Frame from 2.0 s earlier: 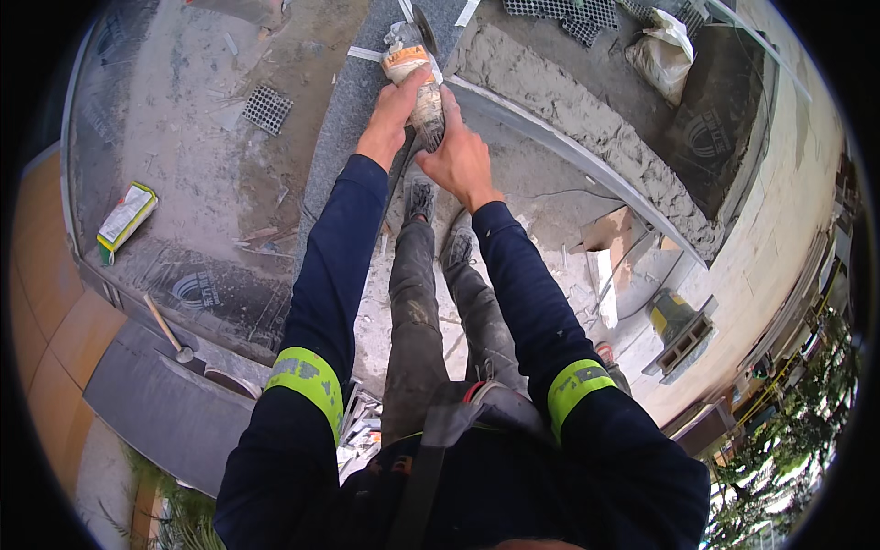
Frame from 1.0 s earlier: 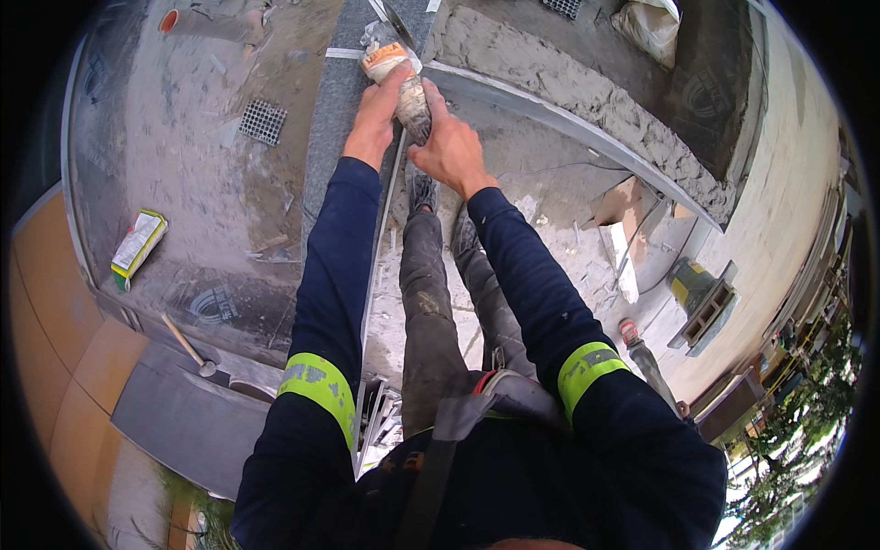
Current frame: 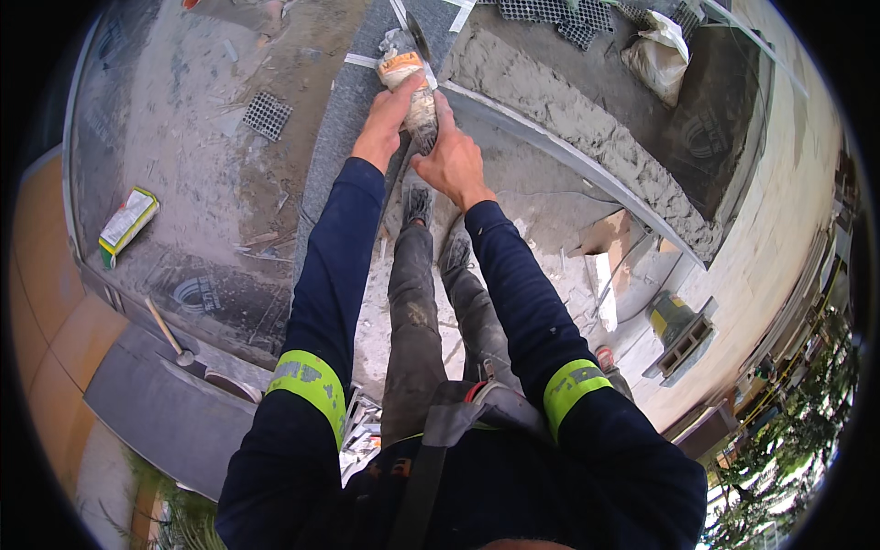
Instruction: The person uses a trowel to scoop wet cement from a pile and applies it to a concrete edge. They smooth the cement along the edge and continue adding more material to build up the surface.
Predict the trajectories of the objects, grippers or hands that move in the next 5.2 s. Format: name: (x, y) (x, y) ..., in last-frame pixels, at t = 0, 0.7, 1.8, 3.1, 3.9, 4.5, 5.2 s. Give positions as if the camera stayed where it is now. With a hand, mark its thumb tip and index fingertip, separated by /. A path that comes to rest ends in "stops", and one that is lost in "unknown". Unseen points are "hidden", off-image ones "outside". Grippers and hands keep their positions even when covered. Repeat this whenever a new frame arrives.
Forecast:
left hand: (418, 73)/(422, 80) (427, 89)/(430, 93) (434, 94)/(434, 94) (422, 83)/(425, 82) (433, 93)/(430, 95) (427, 80)/(428, 87) (432, 89)/(431, 90)

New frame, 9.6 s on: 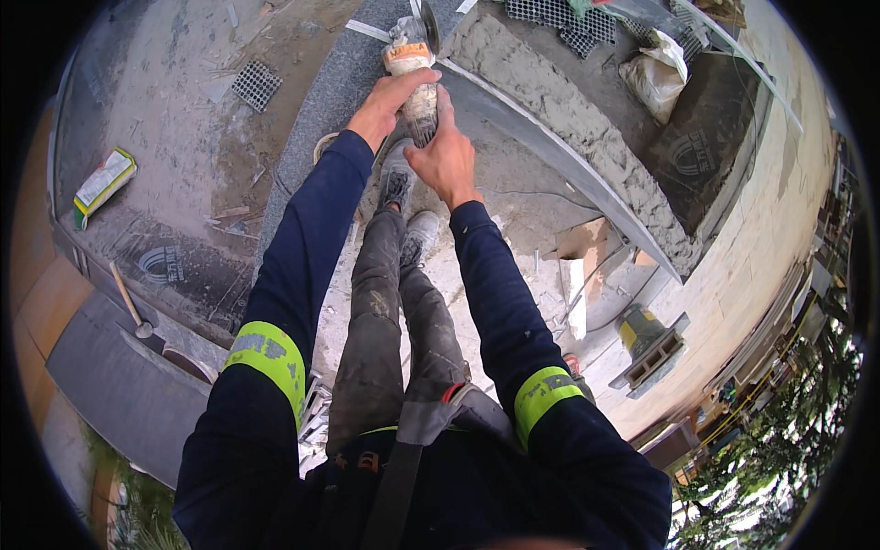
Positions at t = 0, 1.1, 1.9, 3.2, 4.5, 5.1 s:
white and orange angle grinder: (414, 74) (410, 66) (413, 75) (441, 88) (684, 385) (674, 396)
left hand: (436, 76)/(430, 76) (432, 66)/(425, 68) (435, 78)/(428, 78) (455, 97)/(454, 94) (455, 203)/(444, 186) (551, 372)/(534, 343)
right hand: (416, 149)/(449, 92) (410, 135)/(445, 80) (411, 149)/(446, 91) (432, 172)/(478, 120) (641, 411)/(646, 397) (644, 401)/(643, 399)

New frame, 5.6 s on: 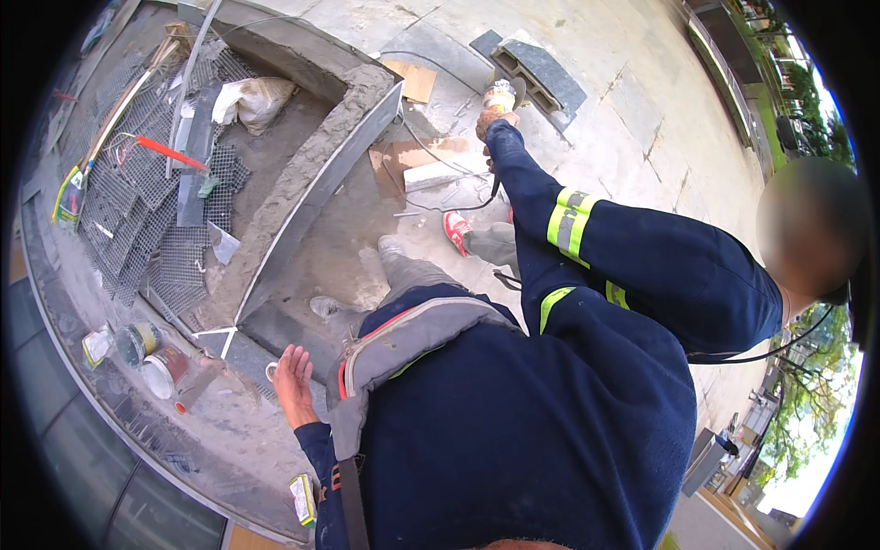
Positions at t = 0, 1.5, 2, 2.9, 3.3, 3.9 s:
left hand: (284, 353)/(291, 346) (303, 452)/(303, 447) (237, 453)/(237, 448) (172, 365)/(174, 361) (208, 411)/(210, 412) (174, 384)/(175, 382)
right hand: (486, 135)/(487, 127) (276, 299)/(276, 290) (295, 256)/(300, 254) (380, 460)/(383, 457) (246, 365)/(253, 356) (204, 390)/(205, 385)

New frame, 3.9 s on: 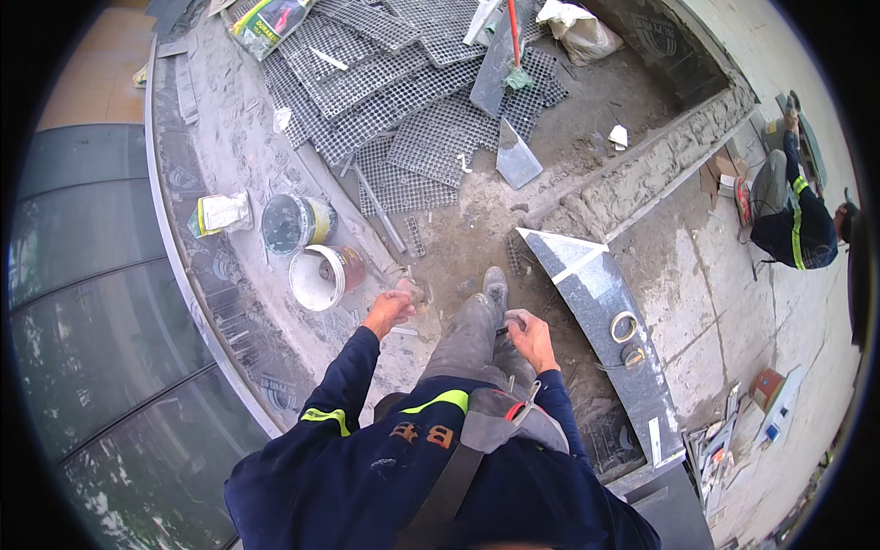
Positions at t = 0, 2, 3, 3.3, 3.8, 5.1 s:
pointed gray stone tile offcut: (517, 158) (412, 157) (345, 298) (325, 361) (293, 437) (172, 340)
left hand: (409, 297)/(409, 295) (403, 155)/(400, 151) (338, 296)/(341, 290) (322, 361)/(326, 348) (302, 441)/(297, 430) (176, 352)/(179, 345)
right hand: (514, 322)/(511, 315) (498, 352)/(499, 348) (548, 304)/(546, 301) (555, 311)/(553, 304) (516, 321)/(517, 319) (278, 303)/(284, 303)

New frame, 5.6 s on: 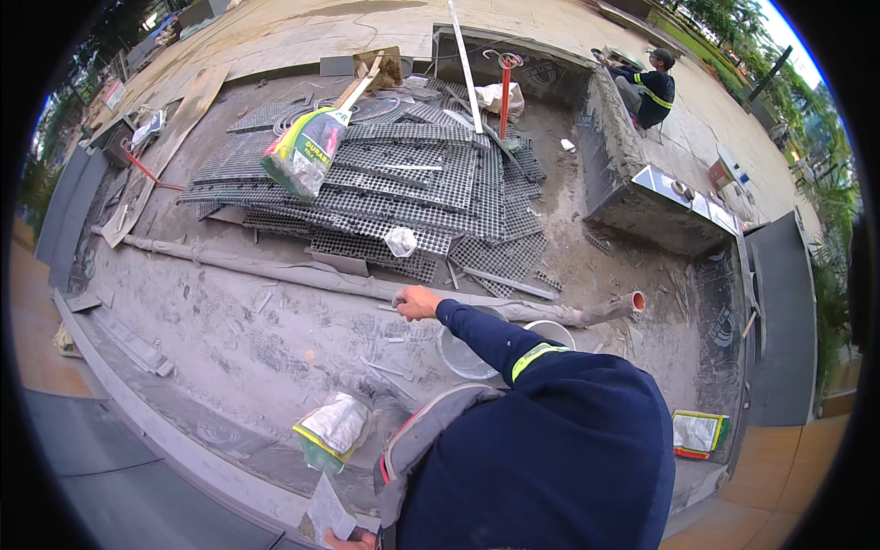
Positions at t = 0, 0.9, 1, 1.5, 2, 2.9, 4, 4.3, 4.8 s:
pointed gray stone tile offcut: (329, 509) (113, 320) (108, 319) (83, 304) (75, 266) (87, 252) (82, 198) (78, 198) (76, 210)
pointed metal trowel: hidden hidden hidden (132, 209) (132, 209) (132, 209) (92, 194) (91, 193) (95, 172)
left hand: (317, 525)/(318, 515) (104, 329)/(110, 329) (98, 331)/(103, 332) (78, 309)/(81, 313) (73, 268)/(74, 269) (83, 252)/(85, 256) (79, 201)/(82, 200) (76, 200)/(79, 199) (72, 214)/(75, 214)
right hand: (403, 310)/(398, 311) (248, 237)/(249, 243) (206, 215)/(209, 219) (156, 243)/(160, 245) (140, 218)/(142, 221) (126, 218)/(132, 216) (88, 194)/(91, 192) (87, 193)/(91, 191) (90, 180)/(94, 180)

